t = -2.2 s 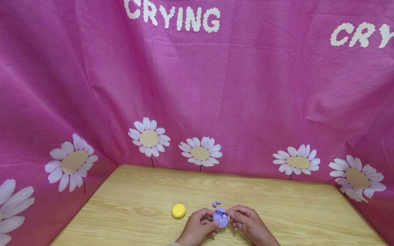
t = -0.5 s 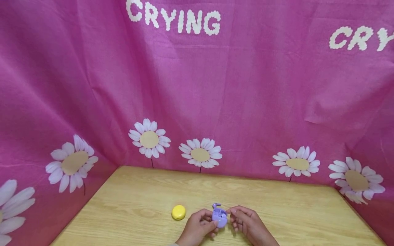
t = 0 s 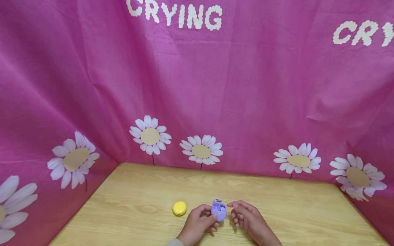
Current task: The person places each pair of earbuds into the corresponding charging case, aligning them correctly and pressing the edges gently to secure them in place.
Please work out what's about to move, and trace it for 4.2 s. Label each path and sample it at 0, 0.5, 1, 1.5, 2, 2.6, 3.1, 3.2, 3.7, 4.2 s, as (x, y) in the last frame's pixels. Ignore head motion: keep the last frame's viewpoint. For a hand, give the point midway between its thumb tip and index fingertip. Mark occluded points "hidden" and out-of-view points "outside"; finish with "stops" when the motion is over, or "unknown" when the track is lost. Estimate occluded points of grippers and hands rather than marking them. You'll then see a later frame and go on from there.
right hand: (232, 202) (231, 199) (229, 197) (225, 193) stops

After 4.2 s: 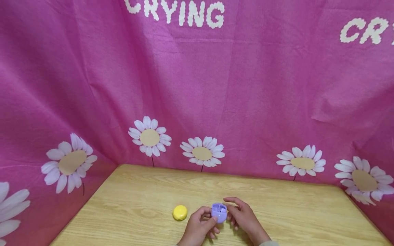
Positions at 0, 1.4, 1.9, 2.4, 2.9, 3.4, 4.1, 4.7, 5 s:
purple charging case: (219, 213) (218, 212) (218, 213) (213, 208) stops

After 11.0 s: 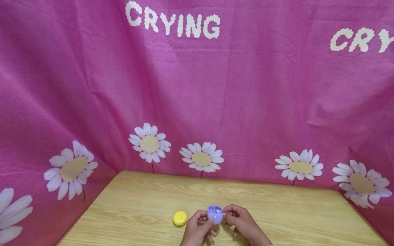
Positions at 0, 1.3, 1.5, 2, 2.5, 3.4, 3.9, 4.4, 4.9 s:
purple charging case: (215, 215) (219, 218) (219, 219) (219, 219) (220, 221) (222, 224) stops
purple earbud: (224, 214) (227, 212) (228, 211) (230, 210) (230, 208) (229, 209) (226, 213) stops
left hand: (216, 213) (219, 216) (220, 217) (220, 217) (221, 219) (222, 221) stops
right hand: (223, 211) (228, 207) (229, 206) (231, 204) (232, 203) (232, 203) (228, 207) (227, 208) (227, 210)

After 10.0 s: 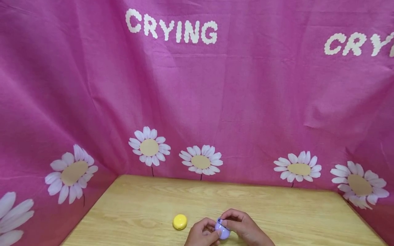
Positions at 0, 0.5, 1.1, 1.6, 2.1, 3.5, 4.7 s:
purple charging case: (222, 230) (222, 230) (222, 230) (223, 230) (223, 231) (223, 228) (224, 217)
left hand: (222, 225) (222, 225) (222, 225) (222, 225) (222, 225) (222, 224) (224, 214)
right hand: (223, 217) (223, 216) (224, 216) (223, 216) (223, 216) (226, 212) (231, 207)

